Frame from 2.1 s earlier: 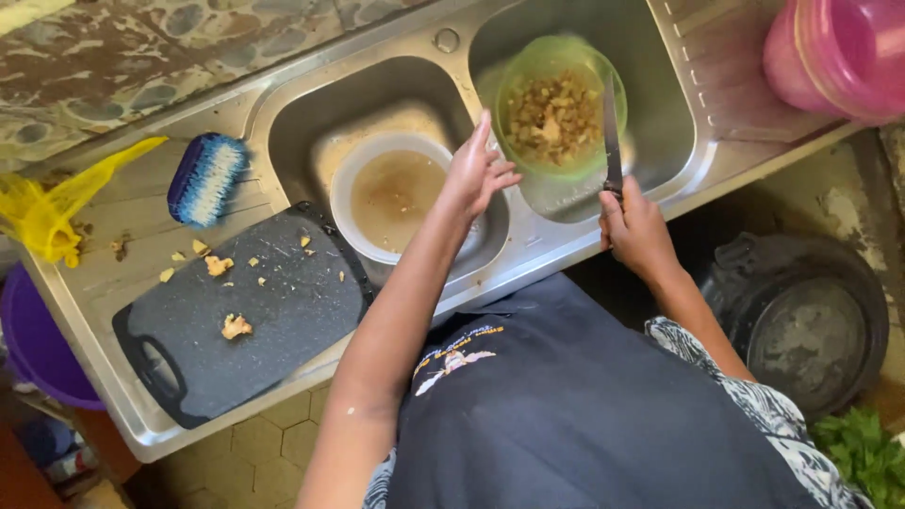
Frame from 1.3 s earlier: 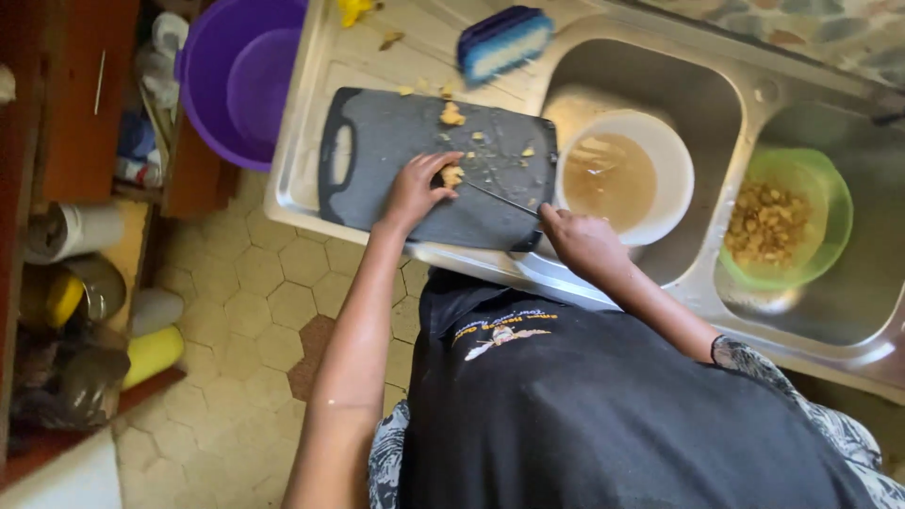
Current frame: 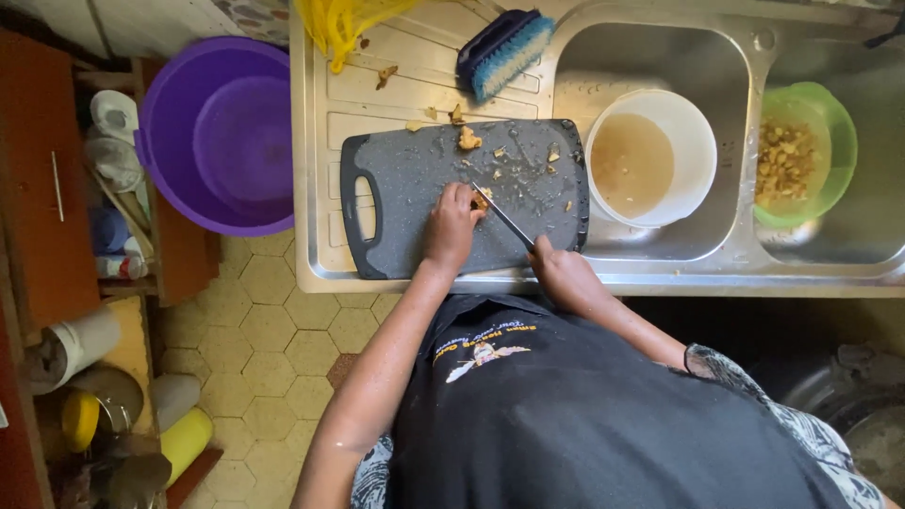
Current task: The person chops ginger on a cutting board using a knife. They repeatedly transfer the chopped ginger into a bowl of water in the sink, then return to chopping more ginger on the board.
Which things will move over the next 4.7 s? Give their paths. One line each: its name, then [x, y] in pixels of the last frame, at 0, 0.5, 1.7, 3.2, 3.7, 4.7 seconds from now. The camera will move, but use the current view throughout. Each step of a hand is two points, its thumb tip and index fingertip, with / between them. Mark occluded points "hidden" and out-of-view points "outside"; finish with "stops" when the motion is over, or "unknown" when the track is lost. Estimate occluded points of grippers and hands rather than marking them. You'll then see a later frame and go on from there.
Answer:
black-handled kitchen knife: [508, 222] [490, 205] [843, 194] [524, 199] [510, 201] [831, 243]
knobby ginger piece: [479, 202] [484, 195] [733, 185] hidden hidden hidden
small ginger piece: [468, 139] [468, 139] [468, 139] [482, 169] [482, 177] hidden
left hand: [485, 214]/[473, 199] [485, 216]/[473, 204] [692, 168]/[694, 171] [490, 186]/[493, 174] [490, 191]/[495, 172] [594, 148]/[585, 133]
right hand: [530, 261]/[544, 258] [509, 254]/[523, 243] [821, 238]/[816, 241] [552, 229]/[562, 227] [541, 227]/[538, 215] [809, 277]/[801, 281]

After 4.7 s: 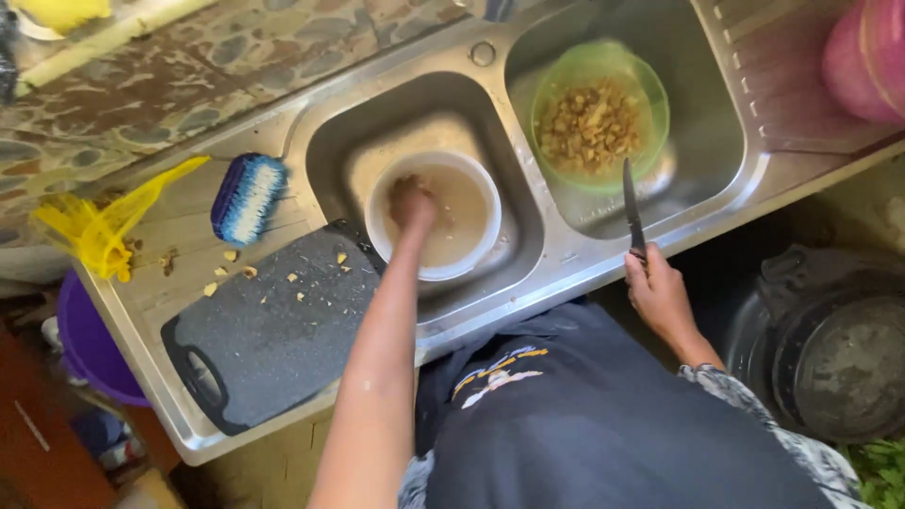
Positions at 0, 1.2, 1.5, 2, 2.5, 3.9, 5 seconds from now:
black-handled kitchen knife: [632, 215] [572, 202] [553, 189] [539, 210] [595, 222] [580, 218] [574, 214]
cluster of ginger pieces: hidden [468, 234] [376, 229] [277, 318] stops
left hand: [430, 190]/[418, 179] [479, 240]/[479, 235] [385, 245]/[392, 232] [397, 241]/[399, 231] [428, 220]/[424, 223] [444, 232]/[428, 229] [425, 268]/[429, 258]
right hand: [623, 259]/[627, 260] [586, 241]/[593, 242] [567, 234]/[577, 237] [544, 246]/[552, 250] [599, 261]/[605, 264] [585, 256]/[591, 259] [579, 250]/[585, 254]

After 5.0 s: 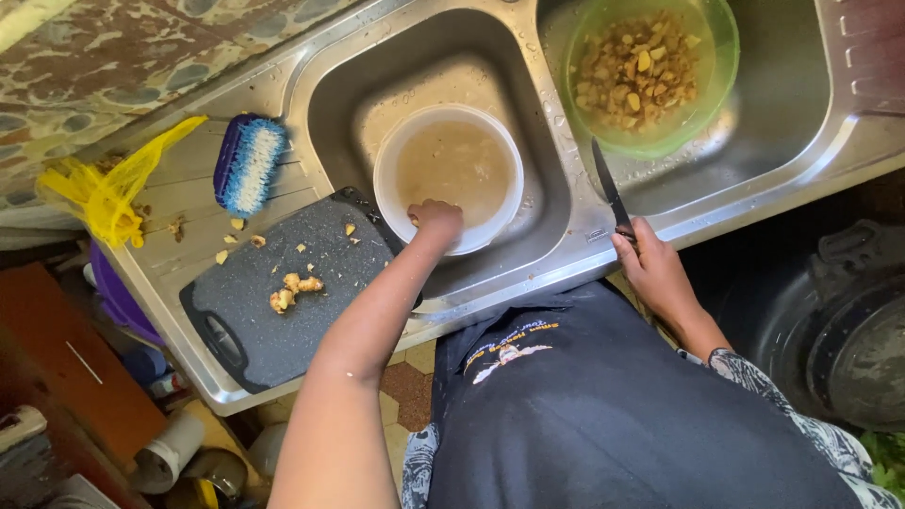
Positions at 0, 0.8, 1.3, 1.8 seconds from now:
black-handled kitchen knife: [611, 192] [605, 187] [572, 180] [542, 203]
left hand: [445, 236]/[450, 224] [432, 166]/[426, 169] [444, 167]/[446, 157] [496, 154]/[472, 165]
right hand: [612, 234]/[619, 236] [609, 232]/[616, 234] [581, 221]/[588, 219] [560, 246]/[574, 245]

